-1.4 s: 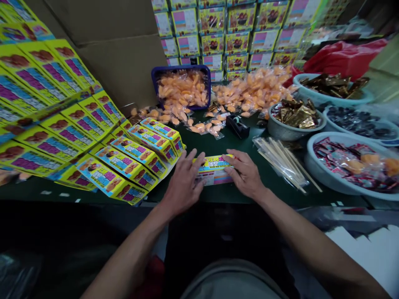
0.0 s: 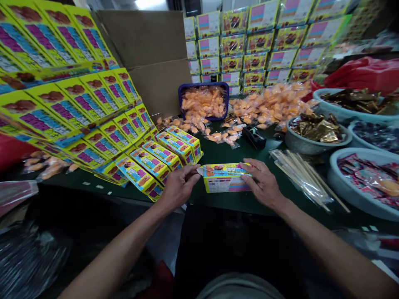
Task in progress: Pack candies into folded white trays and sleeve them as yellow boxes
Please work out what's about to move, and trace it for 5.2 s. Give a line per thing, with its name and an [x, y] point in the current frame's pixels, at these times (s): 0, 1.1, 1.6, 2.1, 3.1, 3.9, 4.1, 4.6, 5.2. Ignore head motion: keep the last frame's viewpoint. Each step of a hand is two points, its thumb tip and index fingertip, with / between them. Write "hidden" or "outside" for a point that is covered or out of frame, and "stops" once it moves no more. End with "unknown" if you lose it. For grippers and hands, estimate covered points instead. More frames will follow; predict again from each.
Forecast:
yellow candy box: [226, 177] [232, 174] [232, 168] [232, 165] stops
left hand: [200, 175]/[202, 167] [221, 178]/[224, 164] [219, 171]/[231, 161] [220, 170]/[230, 159] [221, 168]/[230, 157] [228, 169]/[230, 162] [227, 168]/[231, 159] [224, 170]/[228, 168] [228, 170]/[230, 166]
right hand: [244, 176]/[239, 164] [246, 169]/[237, 164] [261, 135]/[255, 136] [257, 129]/[259, 130] [258, 136]/[258, 137] [233, 161]/[234, 164] [233, 163]/[234, 165] [230, 165]/[232, 164] [233, 166]/[236, 164]

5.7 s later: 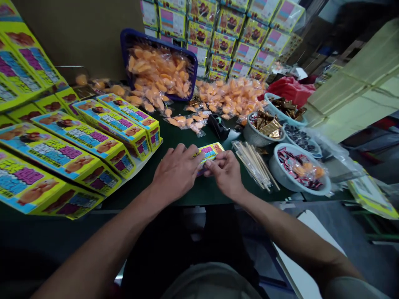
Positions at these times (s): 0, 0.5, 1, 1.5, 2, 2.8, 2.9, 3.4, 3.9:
yellow candy box: [204, 159] [211, 172] [200, 186] [211, 160] [174, 108] [103, 100] [101, 101] [101, 109] [85, 119]
display tray of yellow boxes: [78, 152] [78, 152] [78, 152] [78, 152] [83, 159] [77, 169] [77, 170] [66, 170] [80, 159]
left hand: [199, 166]/[203, 157] [200, 188]/[213, 175] [168, 204]/[161, 187] [116, 161]/[117, 140] [107, 136]/[104, 144] [104, 138]/[106, 142] [104, 139]/[107, 143] [87, 137]/[91, 147] [72, 130]/[79, 138]
right hand: [205, 161]/[218, 159] [238, 169]/[234, 170] [220, 188]/[218, 178] [221, 178]/[222, 158] [181, 134]/[193, 123] [114, 121]/[158, 96] [112, 124]/[154, 95] [115, 133]/[148, 97] [121, 147]/[113, 110]

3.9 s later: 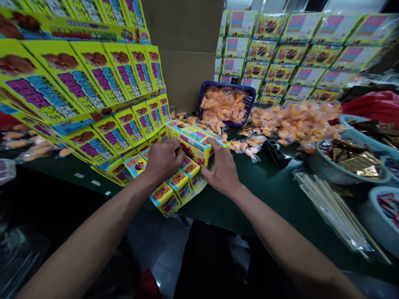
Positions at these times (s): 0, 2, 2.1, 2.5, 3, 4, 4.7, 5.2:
yellow candy box: [190, 144] [195, 144] [195, 139] [190, 153] [214, 176] [214, 176] [210, 178] [211, 177]
display tray of yellow boxes: [176, 168] [177, 164] [177, 162] [176, 166] [198, 182] [199, 183] [192, 182] [202, 184]
left hand: [180, 150]/[180, 155] [221, 165]/[218, 142] [222, 167]/[217, 143] [199, 142]/[189, 131] [226, 171]/[219, 148] [233, 189]/[221, 160] [221, 165]/[212, 148] [142, 177]/[149, 172]
right hand: [203, 164]/[207, 138] [216, 138]/[209, 138] [216, 138]/[210, 136] [216, 142]/[211, 149] [248, 173]/[240, 162] [245, 169]/[243, 153] [220, 186]/[218, 158] [241, 149]/[231, 157]

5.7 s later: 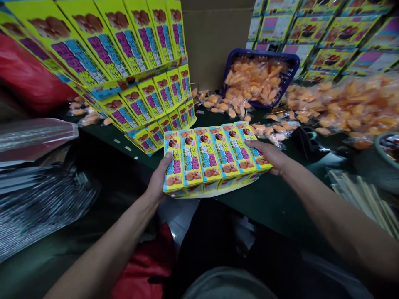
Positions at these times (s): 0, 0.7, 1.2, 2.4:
yellow candy box: [223, 153] [246, 151] [271, 152] [276, 151]
display tray of yellow boxes: [215, 160] [229, 154] [252, 151] [254, 151]
left hand: [173, 152]/[184, 152] [199, 165]/[187, 139] [210, 169]/[193, 132] [254, 159]/[255, 128]
right hand: [243, 143]/[239, 148] [273, 152]/[264, 146] [319, 173]/[298, 149] [288, 165]/[304, 121]

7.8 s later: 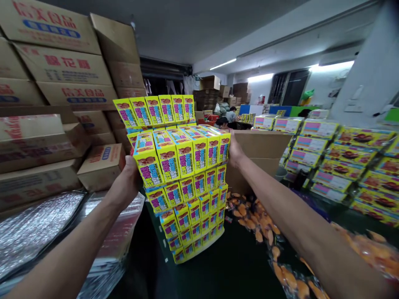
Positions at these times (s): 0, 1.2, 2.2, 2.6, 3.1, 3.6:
display tray of yellow boxes: [184, 153] hidden hidden hidden [182, 166] [182, 166]
left hand: [132, 157]/[154, 151] outside outside outside outside outside
right hand: [231, 131]/[213, 136] outside outside outside outside outside

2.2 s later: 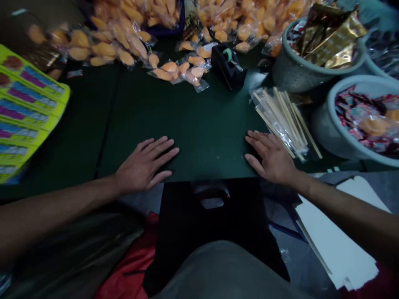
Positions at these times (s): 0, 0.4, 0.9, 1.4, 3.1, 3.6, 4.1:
flat white cardboard tray blank: [343, 237] [343, 237] hidden hidden [349, 219] outside hidden
left hand: [170, 178]/[178, 154] [168, 172]/[170, 150] [180, 168]/[176, 145] [178, 170]/[179, 151] unknown
right hand: [246, 159]/[242, 140] [245, 159]/[244, 143] [196, 161]/[193, 142] [146, 165]/[147, 153] [325, 241]/[323, 227] outside [205, 240]/[178, 223]

